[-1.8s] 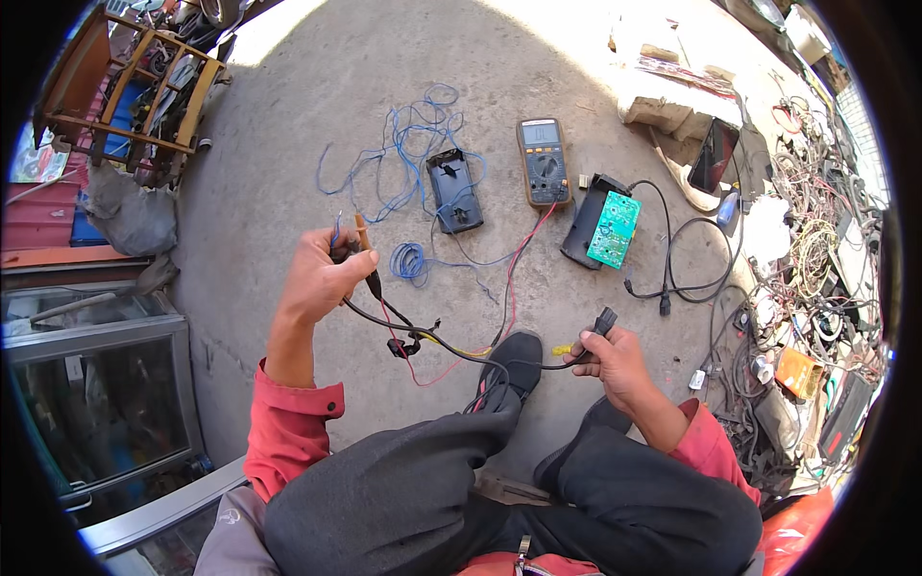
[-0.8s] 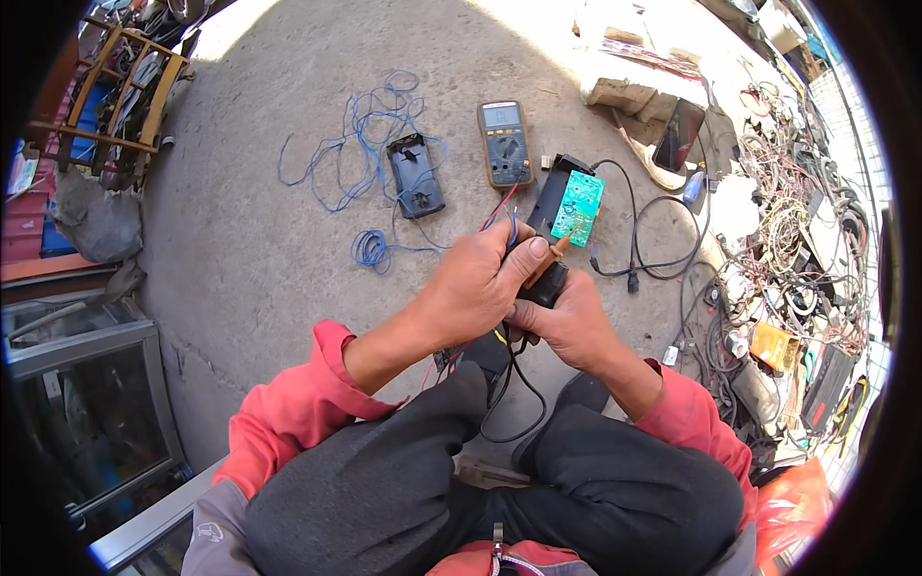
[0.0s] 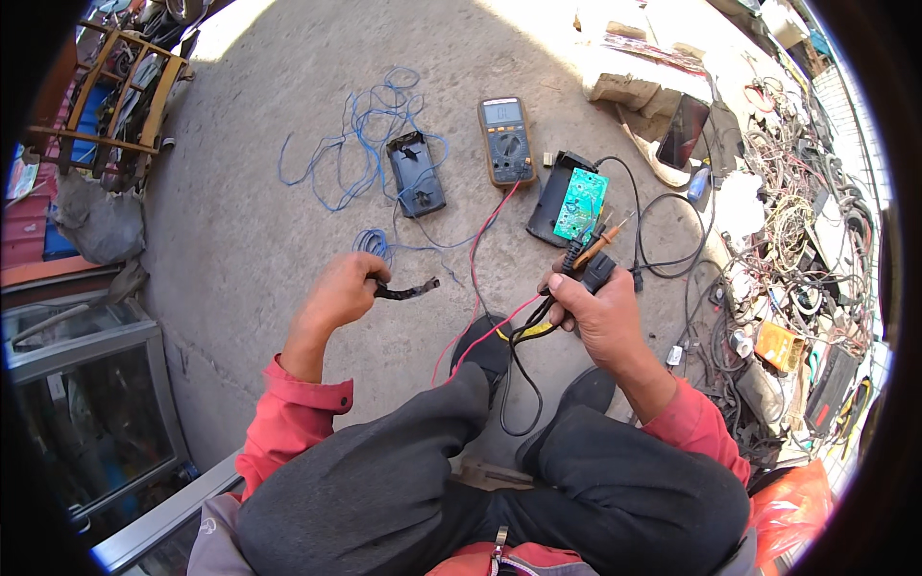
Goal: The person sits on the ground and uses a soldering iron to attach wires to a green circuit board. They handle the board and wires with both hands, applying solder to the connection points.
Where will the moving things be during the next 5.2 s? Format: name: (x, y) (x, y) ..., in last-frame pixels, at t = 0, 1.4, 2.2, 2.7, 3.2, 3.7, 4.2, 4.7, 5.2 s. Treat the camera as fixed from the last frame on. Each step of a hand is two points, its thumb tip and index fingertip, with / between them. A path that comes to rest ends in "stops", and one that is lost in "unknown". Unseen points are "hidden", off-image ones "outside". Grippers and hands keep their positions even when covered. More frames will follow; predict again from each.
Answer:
short black cable with socket connector: (530, 360) (544, 345) (550, 322) (555, 308) (578, 281) (568, 279) (545, 294) (524, 253) (538, 255)
orange multimeter probe with red lead: (595, 248) (564, 276) (540, 274) (475, 273) (518, 303) (529, 310) (501, 314) (496, 292) (524, 302)
black multimeter probe: (575, 253) (552, 269) (530, 260) (487, 277) hidden hidden hidden hidden hidden
crumpled strip of black tape: (403, 291) (439, 238) stops
left hand: (371, 292)/(383, 279) (541, 301)/(541, 294) (524, 303)/(524, 274) (507, 286)/(502, 277) (547, 316)/(551, 304) (554, 322)/(557, 302) (537, 326)/(539, 321) (529, 298)/(545, 286) (540, 311)/(555, 278)
right hand: (555, 278)/(554, 276) (518, 323)/(520, 318) (531, 311)/(525, 312) (539, 298)/(534, 296) (562, 269)/(545, 274) (556, 276)/(539, 273) (558, 284)/(541, 274) (527, 328)/(526, 308) (512, 331)/(516, 318)

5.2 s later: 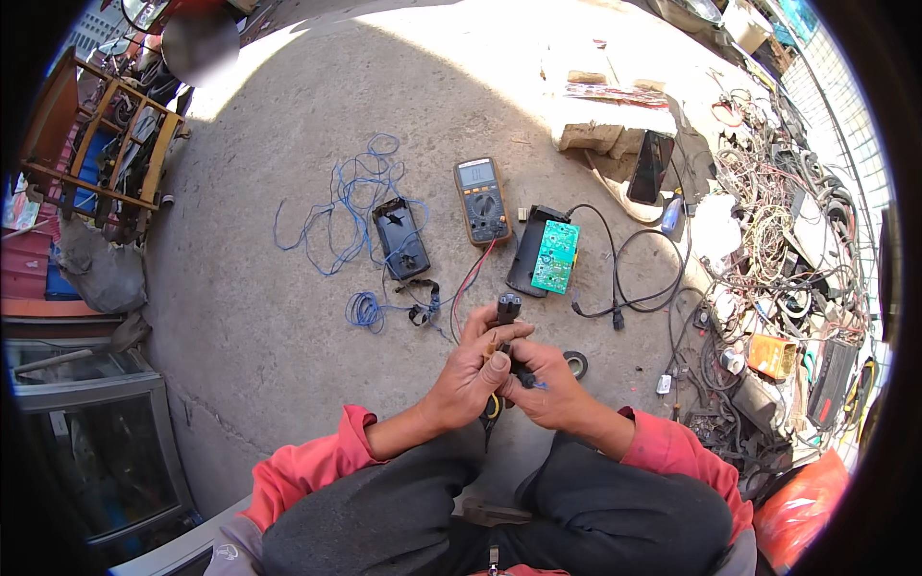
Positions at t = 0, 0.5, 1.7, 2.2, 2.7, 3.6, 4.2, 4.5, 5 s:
short black cable with socket connector: (509, 311) (486, 341) (479, 340) (480, 342) (477, 342) (477, 338) (475, 336) (471, 316) (465, 317)
orange multimeter probe with red lead: (498, 354) (525, 347) (519, 384) (514, 384) (513, 384) (504, 385) (489, 399) (495, 401) (511, 400)
left hand: (510, 362)/(526, 330) (461, 341)/(465, 340) (477, 360)/(477, 339) (478, 357)/(476, 337) (476, 356)/(478, 339) (474, 352)/(476, 334) (478, 354)/(485, 340) (481, 362)/(490, 345) (479, 374)/(493, 352)
right hand: (490, 381)/(495, 368) (521, 357)/(516, 348) (512, 391)/(515, 399) (509, 391)/(508, 391) (506, 395)/(511, 393) (497, 392)/(504, 400) (483, 404)/(486, 406) (485, 399)/(490, 408) (492, 386)/(497, 397)

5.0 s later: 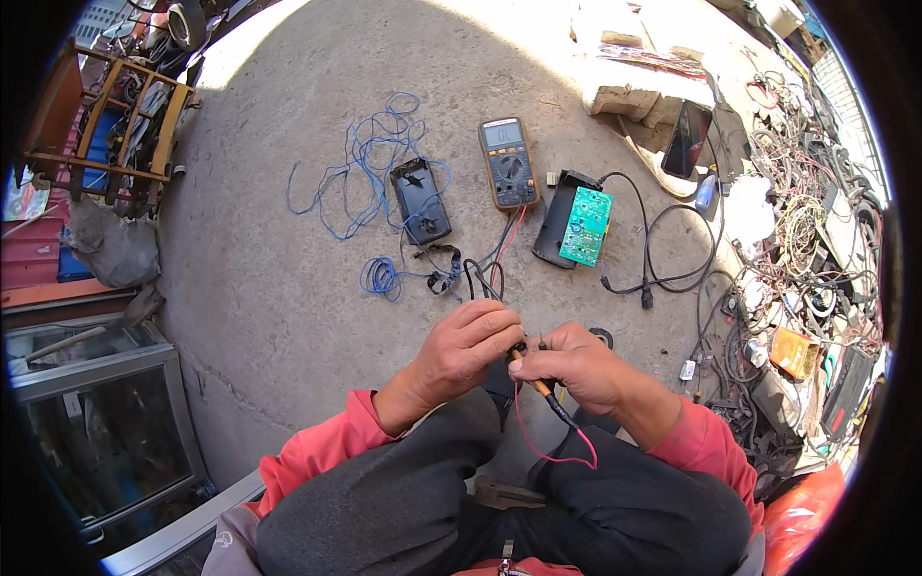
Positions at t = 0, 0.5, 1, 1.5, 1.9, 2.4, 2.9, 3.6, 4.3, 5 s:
short black cable with socket connector: (490, 288) (488, 288) (490, 286) (507, 304) (521, 304) (517, 330) (517, 327) stops
orange multimeter probe with red lead: (536, 383) (535, 382) (532, 383) (489, 331) (455, 342) (490, 310) (473, 299) (453, 303) (457, 298) (461, 303)
black multimeter probe: hidden hidden hidden (547, 351) (546, 356) (550, 364) (582, 329) (591, 321) (573, 331) (580, 312)
left hand: (502, 351)/(519, 329) (501, 348)/(519, 326) (501, 348)/(518, 328) (494, 333)/(488, 306) (512, 329)/(513, 310) (529, 327)/(529, 307) (516, 320)/(511, 329) (508, 324)/(507, 332) stops
right hand: (516, 367)/(520, 379) (516, 363)/(522, 375) (514, 366)/(518, 378) (551, 328)/(544, 321) (537, 336)/(529, 322) (534, 342)/(522, 302) (567, 305)/(559, 288) (571, 294)/(562, 305) (566, 298)/(558, 285) (564, 300)/(559, 291)

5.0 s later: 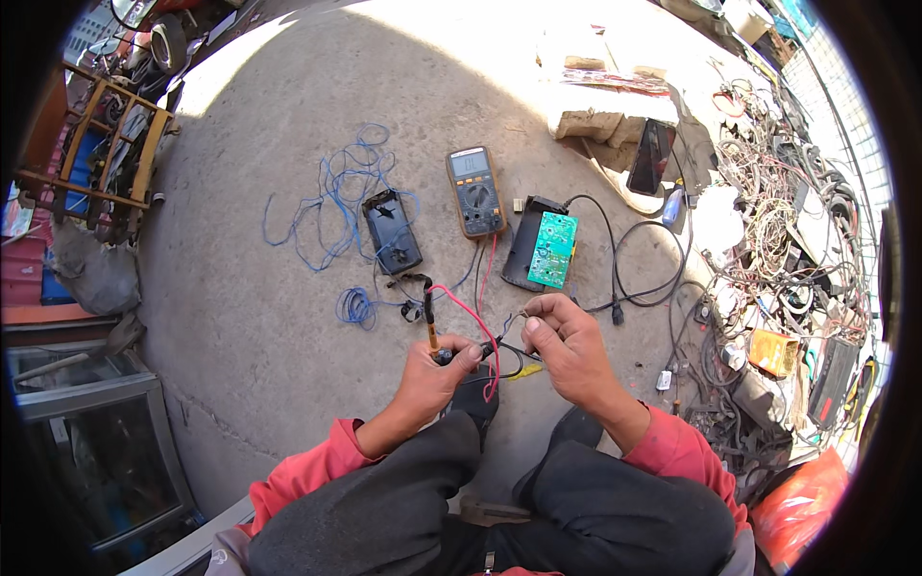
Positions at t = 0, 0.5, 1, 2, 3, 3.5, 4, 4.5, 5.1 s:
short black cable with socket connector: (490, 347) (488, 347) (490, 348) (489, 351) (487, 359) (487, 349) (469, 367) (466, 352) (376, 395)
orange multimeter probe with red lead: (432, 331) (433, 331) (440, 338) (442, 338) (451, 332) (478, 345) (487, 355) (535, 313) (520, 265)
black multimeter probe: (547, 334) (549, 333) (553, 338) (553, 339) (530, 339) (531, 346) (538, 343) (587, 307) (499, 281)
left hand: (481, 347)/(478, 359) (479, 345)/(477, 358) (480, 349)/(477, 357) (480, 350)/(476, 357) (488, 353)/(485, 351) (487, 363)/(483, 358) (489, 362)/(476, 368) (473, 359)/(462, 360) (358, 414)/(359, 413)
right hand: (531, 323)/(526, 315) (532, 324)/(532, 313) (529, 329)/(534, 310) (527, 330)/(527, 318) (508, 343)/(509, 340) (492, 366)/(502, 323) (508, 346)/(515, 340) (559, 301)/(563, 303) (494, 272)/(508, 271)

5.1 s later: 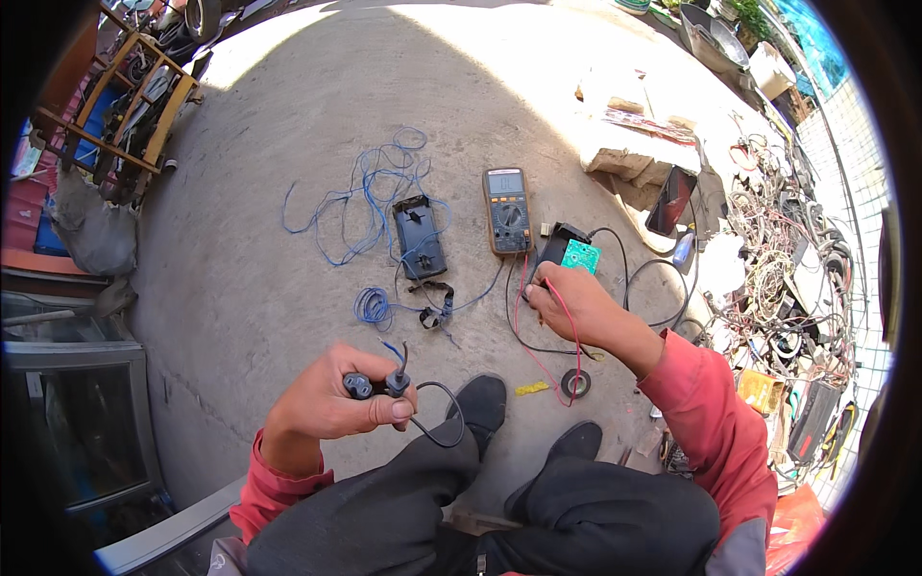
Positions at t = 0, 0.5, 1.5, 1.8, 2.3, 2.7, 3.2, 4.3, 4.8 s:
short black cable with socket connector: (425, 396) (334, 416) (544, 378) (530, 376) (495, 363) (449, 352) (441, 334) (453, 347) (474, 346)
orange multimeter probe with red lead: (545, 287) (472, 278) (349, 263) stops
black multimeter probe: (533, 300) (462, 306) (345, 314) stops
yellow-handled soldering iron: hidden hidden hidden hidden (648, 537) (648, 537) (638, 531) (702, 537) (670, 452)
left hand: (407, 414)/(402, 413) (298, 481)/(330, 486) (514, 313)/(510, 330) (518, 306)/(510, 320) (485, 283)/(470, 293) (454, 279)/(441, 283) (443, 271)/(433, 270) (452, 286)/(440, 278) (459, 297)/(454, 281)
right hand: (531, 290)/(541, 291) (326, 304)/(335, 299) (672, 375)/(668, 372) (616, 441)/(611, 438) (612, 498)/(603, 500) (612, 533)/(603, 535) (636, 538)/(634, 534) (704, 541)/(703, 533) (677, 466)/(674, 449)

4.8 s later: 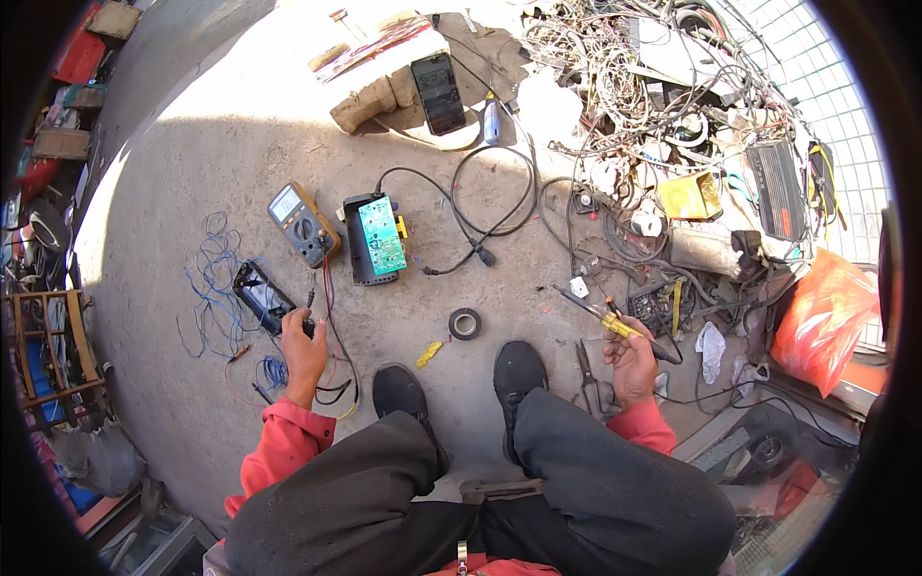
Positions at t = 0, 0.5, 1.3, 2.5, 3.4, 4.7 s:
short black cable with socket connector: (320, 367) (331, 363) (335, 360) (305, 332) stops
yellow-handled soldering iron: (617, 325) (596, 322) (596, 320) (609, 310) (598, 265) (612, 235)
green circuit board with power cord: (382, 236) (382, 236) (382, 236) (393, 231) (377, 235) (394, 258)
black plastic charger case half: (363, 240) (363, 240) (363, 240) (363, 240) (369, 261) (373, 262)
left hand: (318, 322)/(306, 312) (331, 330)/(321, 318) (330, 324)/(319, 311) (397, 265)/(387, 261) (376, 250)/(379, 249) (394, 283)/(392, 278)
right hand: (636, 334)/(623, 318) (608, 327)/(598, 316) (607, 325)/(598, 314) (636, 311)/(616, 303) (621, 271)/(602, 250) (640, 253)/(623, 231)

